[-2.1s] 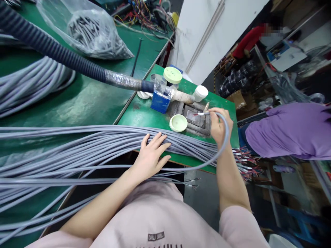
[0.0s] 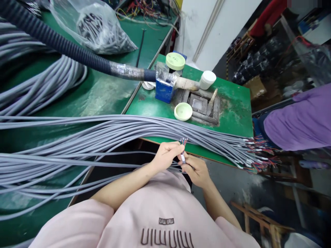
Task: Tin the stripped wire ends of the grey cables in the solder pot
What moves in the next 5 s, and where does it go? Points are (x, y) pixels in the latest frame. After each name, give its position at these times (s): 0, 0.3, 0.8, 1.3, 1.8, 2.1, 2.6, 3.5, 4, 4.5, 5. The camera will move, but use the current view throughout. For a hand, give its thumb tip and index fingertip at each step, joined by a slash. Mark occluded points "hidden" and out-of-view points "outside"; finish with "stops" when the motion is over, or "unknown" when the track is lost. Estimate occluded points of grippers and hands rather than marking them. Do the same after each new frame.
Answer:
grey cable with stripped wire ends: (184, 161) (187, 158) (186, 156) (186, 151) (185, 148) (187, 148) (220, 146) (216, 137) (215, 136) (187, 153) (189, 157)
left hand: (186, 146)/(182, 161) (188, 146)/(184, 153) (183, 142)/(180, 144) (188, 145)/(182, 146) (186, 144)/(181, 146) (188, 144)/(183, 146) (176, 135)/(178, 132) (175, 137)/(178, 136) (175, 136)/(177, 135) (187, 142)/(185, 146) (188, 142)/(185, 150)
right hand: (183, 164)/(181, 170) (187, 159)/(183, 165) (185, 159)/(181, 163) (186, 146)/(185, 149) (185, 144)/(185, 144) (188, 139)/(188, 141) (208, 110)/(212, 112) (203, 106)/(203, 107) (202, 99)/(206, 102) (180, 131)/(181, 135) (180, 133)/(182, 138)

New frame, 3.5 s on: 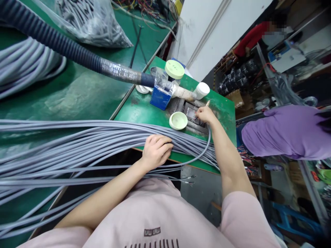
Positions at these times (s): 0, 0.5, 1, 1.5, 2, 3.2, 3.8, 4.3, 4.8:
grey cable with stripped wire ends: (207, 147) (208, 149) (184, 168) (186, 173) (185, 174) (188, 179) hidden hidden hidden
bundle of long grey cables: (122, 135) (122, 135) (122, 135) (122, 135) (122, 135) (122, 135) (122, 135) (143, 134) (143, 135)
left hand: (170, 148)/(174, 147) (170, 147)/(173, 146) (185, 156)/(181, 159) (187, 157)/(182, 165) (186, 159)/(181, 165) (191, 161)/(185, 169) (186, 154)/(188, 151) (191, 151)/(192, 149) (190, 159)/(193, 158)
right hand: (196, 116)/(196, 117) (199, 112)/(202, 115) (179, 145)/(179, 148) (178, 147)/(179, 151) (178, 148)/(180, 153) (187, 166)/(184, 164) (186, 196)/(183, 198) (215, 167)/(221, 158) (228, 157)/(225, 153)

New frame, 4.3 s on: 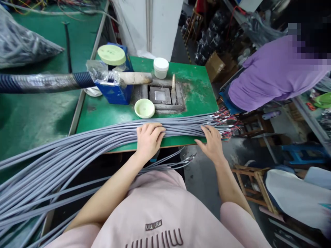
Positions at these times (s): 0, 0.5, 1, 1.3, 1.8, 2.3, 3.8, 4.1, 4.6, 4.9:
bundle of long grey cables: (111, 136) (108, 137) (106, 138) (108, 137) (108, 136) (109, 137) (97, 142) stops
left hand: (164, 133)/(165, 130) (164, 140)/(167, 139) (164, 142)/(166, 138) (164, 142)/(167, 138) (163, 141)/(167, 135) (163, 141)/(166, 137) (166, 137)/(167, 135) (168, 142)/(171, 138) (154, 141)/(156, 138) (160, 143)/(157, 139)
right hand: (198, 138)/(201, 127) (205, 123)/(203, 121) (196, 116)/(193, 113) (198, 120)/(199, 117) (204, 125)/(204, 124) (201, 130)/(201, 129) (169, 159)/(166, 158) (199, 139)/(192, 131) (194, 131)/(193, 134) (173, 152)/(167, 150)

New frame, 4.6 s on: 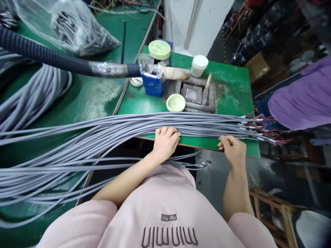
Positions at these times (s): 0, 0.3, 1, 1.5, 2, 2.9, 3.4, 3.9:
grey cable with stripped wire ends: (222, 137) (225, 139) (232, 144) (229, 169) (199, 156) (192, 152) (187, 148) (195, 158)
left hand: (179, 137)/(181, 134) (183, 140)/(181, 136) (188, 142)/(188, 141) (187, 136)/(190, 133) (202, 144)/(197, 147) (186, 131)/(184, 134) (184, 128)/(183, 127) (190, 138)/(189, 139)
right hand: (222, 137)/(220, 140) (197, 152)/(189, 149) (282, 152)/(271, 149) (232, 160)/(222, 160) (199, 158)/(194, 160) (190, 149)/(186, 154) (185, 149)/(182, 153) (192, 145)/(184, 143)

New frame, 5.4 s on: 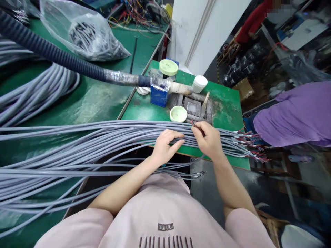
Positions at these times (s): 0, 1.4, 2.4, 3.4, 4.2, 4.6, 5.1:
grey cable with stripped wire ends: (203, 156) (213, 139) (211, 140) (204, 145) (211, 137) (211, 136) (206, 143)
left hand: (184, 140)/(183, 138) (172, 137)/(174, 128) stops
right hand: (193, 127)/(191, 131) (200, 103)/(200, 104) (198, 106)/(199, 107) (178, 112)/(179, 115) (200, 105)/(201, 108) (199, 106)/(199, 108) (193, 115)/(195, 119)

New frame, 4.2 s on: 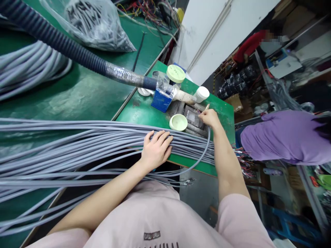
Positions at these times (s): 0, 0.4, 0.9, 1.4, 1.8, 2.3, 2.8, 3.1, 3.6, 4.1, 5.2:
grey cable with stripped wire ends: (206, 149) (206, 148) (206, 158) (187, 170) (185, 161) (181, 182) (180, 186) (177, 183) (175, 178) (178, 175) (215, 170)
left hand: (170, 146)/(174, 138) (170, 146)/(175, 137) (172, 147)/(175, 138) (179, 145)/(178, 145) (182, 154)/(180, 144) (188, 173)/(185, 177) (187, 183)/(184, 179) (183, 176)/(182, 174) (178, 167)/(178, 166) (181, 166)/(179, 165) (186, 174)/(189, 165)
right hand: (200, 116)/(200, 119) (198, 117)/(198, 119) (197, 128)/(198, 132) (182, 150)/(179, 147) (185, 153)/(185, 140) (193, 163)/(185, 159) (190, 157)/(191, 156) (191, 153)/(187, 152) (183, 153)/(183, 152) (182, 150)/(182, 151) (213, 146)/(214, 140)

